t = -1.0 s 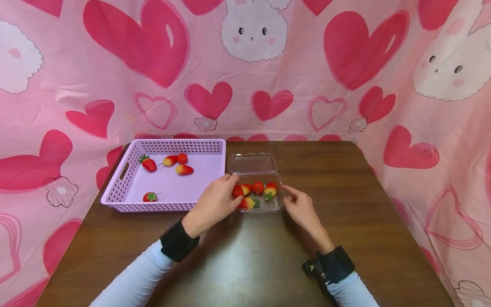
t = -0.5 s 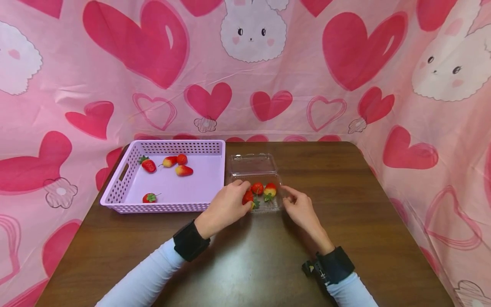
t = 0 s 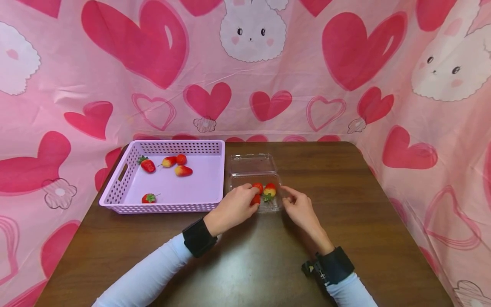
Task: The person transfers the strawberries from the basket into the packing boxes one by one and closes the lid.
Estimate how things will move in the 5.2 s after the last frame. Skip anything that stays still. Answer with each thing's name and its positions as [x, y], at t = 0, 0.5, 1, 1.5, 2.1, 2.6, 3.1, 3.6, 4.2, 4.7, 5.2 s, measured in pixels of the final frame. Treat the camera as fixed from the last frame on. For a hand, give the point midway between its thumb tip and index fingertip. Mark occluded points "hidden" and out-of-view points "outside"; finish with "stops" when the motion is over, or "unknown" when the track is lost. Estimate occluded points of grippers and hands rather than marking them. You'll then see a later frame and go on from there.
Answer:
left hand: [258, 202] [262, 202] [263, 204] [262, 206] [262, 206] [260, 204] [251, 198] [243, 198] [233, 189] [223, 177] [212, 163]

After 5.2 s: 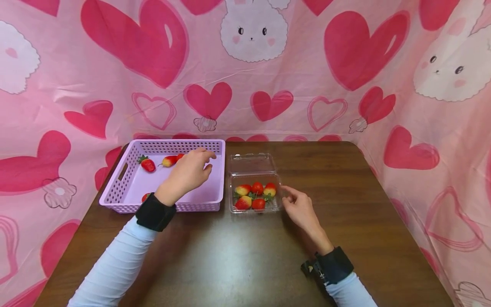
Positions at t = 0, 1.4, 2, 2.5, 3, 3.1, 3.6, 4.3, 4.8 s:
red and yellow strawberry: [184, 170] [184, 170] [187, 170] [187, 170] [187, 171] [188, 171] [187, 171] [195, 166] [200, 164]
left hand: [212, 163] [184, 162] [186, 169] [185, 172] [186, 173] [186, 173] [186, 173] [194, 168] [198, 168]

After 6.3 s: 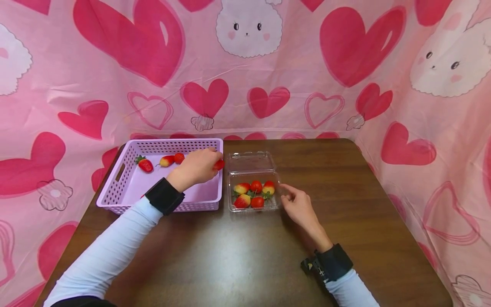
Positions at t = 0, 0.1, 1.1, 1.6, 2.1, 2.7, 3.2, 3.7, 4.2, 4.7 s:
red and yellow strawberry: [218, 165] [220, 166] [241, 178] [249, 186] [255, 189] [258, 190] stops
left hand: [219, 168] [221, 170] [242, 182] [251, 189] [256, 192] [259, 195] [261, 195] [261, 195] [255, 192] [255, 196]

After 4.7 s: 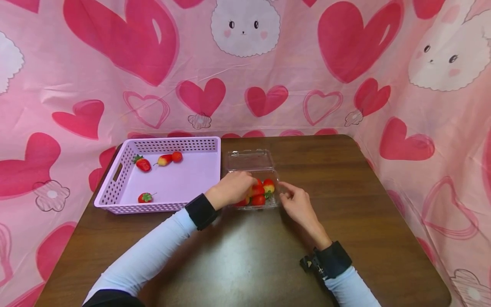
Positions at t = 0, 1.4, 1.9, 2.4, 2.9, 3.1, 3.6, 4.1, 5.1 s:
left hand: [253, 194] [248, 189] [241, 181] [234, 177] [229, 169] [225, 166] [214, 160] [202, 154] [182, 152]

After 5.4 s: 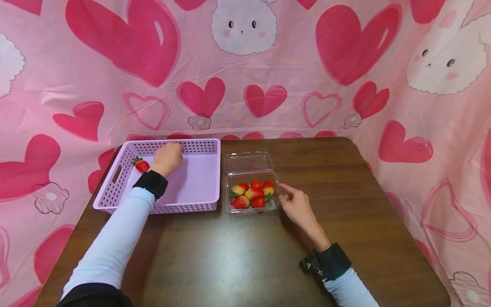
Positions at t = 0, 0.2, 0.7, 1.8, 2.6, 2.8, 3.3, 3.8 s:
small red strawberry: hidden hidden [179, 159] [183, 160] [190, 159] [191, 159] [197, 158] [200, 159]
left hand: [180, 155] [179, 155] [177, 158] [180, 162] [188, 160] [190, 161] [197, 160] [201, 160]

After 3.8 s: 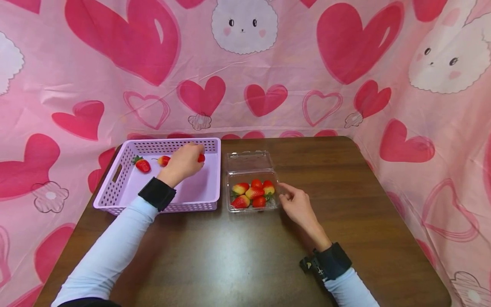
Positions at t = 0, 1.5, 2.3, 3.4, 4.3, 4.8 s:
small red strawberry: [200, 158] [220, 166] [230, 172] [240, 185] [242, 192] [241, 193]
left hand: [202, 160] [223, 167] [233, 173] [243, 188] [244, 197] [243, 197]

